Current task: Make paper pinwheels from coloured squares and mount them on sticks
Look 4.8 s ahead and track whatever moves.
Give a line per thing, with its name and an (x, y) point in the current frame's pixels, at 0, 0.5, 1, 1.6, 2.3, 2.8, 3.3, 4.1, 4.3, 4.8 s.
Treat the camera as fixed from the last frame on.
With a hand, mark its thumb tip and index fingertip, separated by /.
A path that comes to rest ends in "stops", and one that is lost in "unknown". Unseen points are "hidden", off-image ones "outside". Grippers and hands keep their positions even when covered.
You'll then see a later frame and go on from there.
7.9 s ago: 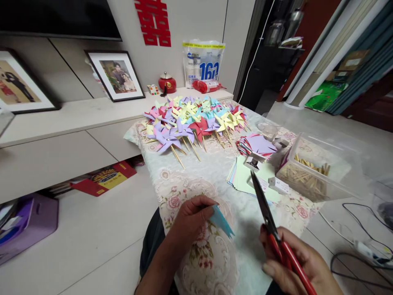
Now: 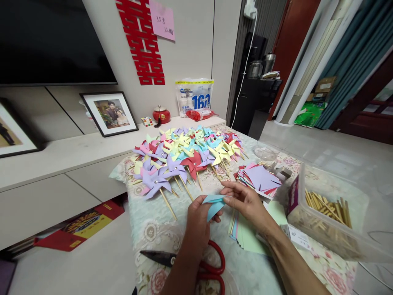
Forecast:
light blue paper square: (214, 204) (217, 205) (218, 207) (217, 207) (219, 203) (222, 206) (224, 205) (231, 199) (223, 199) (219, 196)
left hand: (216, 201)/(216, 200) (216, 205)/(215, 203) (217, 201)/(217, 204) (220, 208)/(217, 197) (217, 197)/(215, 202) (220, 198)/(220, 202) (221, 198)/(218, 192) (231, 206)/(225, 194) (220, 195)/(219, 190) (220, 196)/(217, 185)
right hand: (223, 199)/(221, 184) (225, 192)/(222, 186) (223, 201)/(220, 188) (223, 198)/(220, 190) (228, 191)/(225, 187) (228, 192)/(223, 189) (229, 201)/(225, 185) (229, 193)/(230, 175) (225, 197)/(227, 179) (224, 193)/(230, 177)

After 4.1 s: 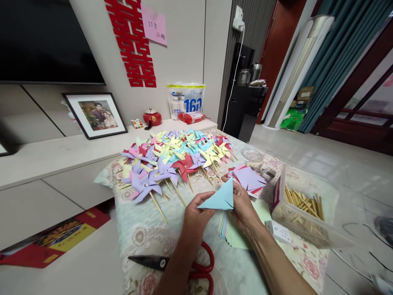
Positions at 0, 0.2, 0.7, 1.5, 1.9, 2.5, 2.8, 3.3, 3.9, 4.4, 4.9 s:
light blue paper square: (220, 199) (212, 199) (208, 197) (195, 197) (197, 194) (201, 194) (201, 194) (202, 195) (206, 200) (211, 206) (214, 202)
left hand: (220, 205)/(214, 194) (209, 196)/(209, 191) (208, 196)/(207, 187) (200, 194)/(196, 191) (201, 195)/(198, 195) (203, 197)/(203, 200) (205, 198)/(204, 202) (207, 198)/(206, 202) (206, 201)/(203, 210) (212, 208)/(206, 217) (215, 204)/(214, 199)
right hand: (218, 193)/(220, 177) (214, 197)/(217, 180) (213, 194)/(219, 178) (209, 204)/(201, 205) (205, 208)/(202, 214) (207, 204)/(210, 211) (208, 201)/(211, 209) (210, 201)/(213, 209) (221, 191)/(222, 177) (217, 210)/(212, 179) (217, 206)/(214, 179)

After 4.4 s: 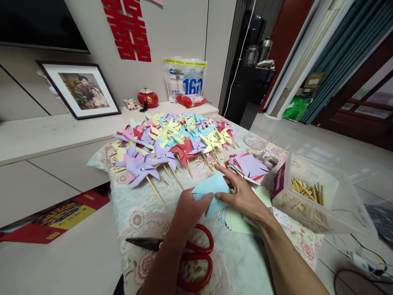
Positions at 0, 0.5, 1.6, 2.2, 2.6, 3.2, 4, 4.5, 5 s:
light blue paper square: (212, 192) (215, 188) (199, 183) (202, 184) (205, 183) (206, 183) (205, 184) (205, 184) (212, 195)
left hand: (213, 194)/(207, 203) (218, 191)/(216, 185) (202, 183)/(202, 180) (209, 187)/(207, 183) (211, 190)/(210, 187) (209, 191)/(209, 192) (210, 191)/(209, 189) (209, 191)/(208, 192) (208, 203)/(208, 204)
right hand: (218, 196)/(214, 165) (218, 192)/(216, 165) (215, 190)/(208, 191) (212, 194)/(214, 198) (213, 191)/(216, 197) (212, 192)/(216, 197) (216, 192)/(218, 198) (214, 191)/(216, 196) (217, 193)/(214, 164)

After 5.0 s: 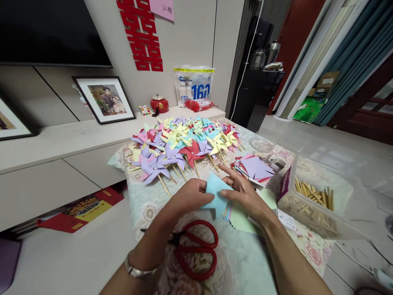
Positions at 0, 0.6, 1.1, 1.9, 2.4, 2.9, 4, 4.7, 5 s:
light blue paper square: (217, 193) (219, 195) (226, 182) (207, 182) (207, 183) (208, 184) (210, 184) (209, 189) (210, 193)
left hand: (213, 200)/(213, 202) (214, 199)/(211, 199) (226, 181)/(226, 181) (209, 180)/(207, 182) (210, 183)/(210, 181) (213, 185)/(213, 184) (214, 186)/(214, 185) (209, 195)/(206, 199) (204, 199)/(201, 203)
right hand: (221, 192)/(219, 165) (221, 199)/(215, 169) (228, 182)/(229, 160) (222, 183)/(218, 176) (216, 191)/(212, 195) (217, 188)/(219, 194) (220, 187)/(220, 191) (215, 192)/(218, 164) (214, 199)/(209, 172)

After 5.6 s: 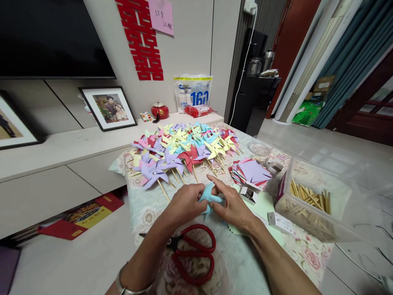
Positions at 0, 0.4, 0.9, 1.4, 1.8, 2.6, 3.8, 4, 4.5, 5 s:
light blue paper square: (209, 196) (214, 192) (216, 186) (211, 189) (209, 191) (199, 187) (206, 190) (207, 191) stops
left hand: (204, 203)/(203, 203) (212, 189)/(209, 183) (219, 188)/(218, 185) (213, 189)/(213, 187) (211, 189)/(211, 187) (202, 186)/(201, 187) (211, 193)/(210, 191) (211, 194)/(210, 192) (211, 196)/(210, 195) (212, 196)/(211, 197)
right hand: (213, 202)/(205, 176) (215, 195)/(214, 169) (217, 187)/(220, 167) (213, 190)/(214, 173) (211, 192)/(213, 175) (211, 196)/(207, 198) (214, 196)/(217, 201) stops

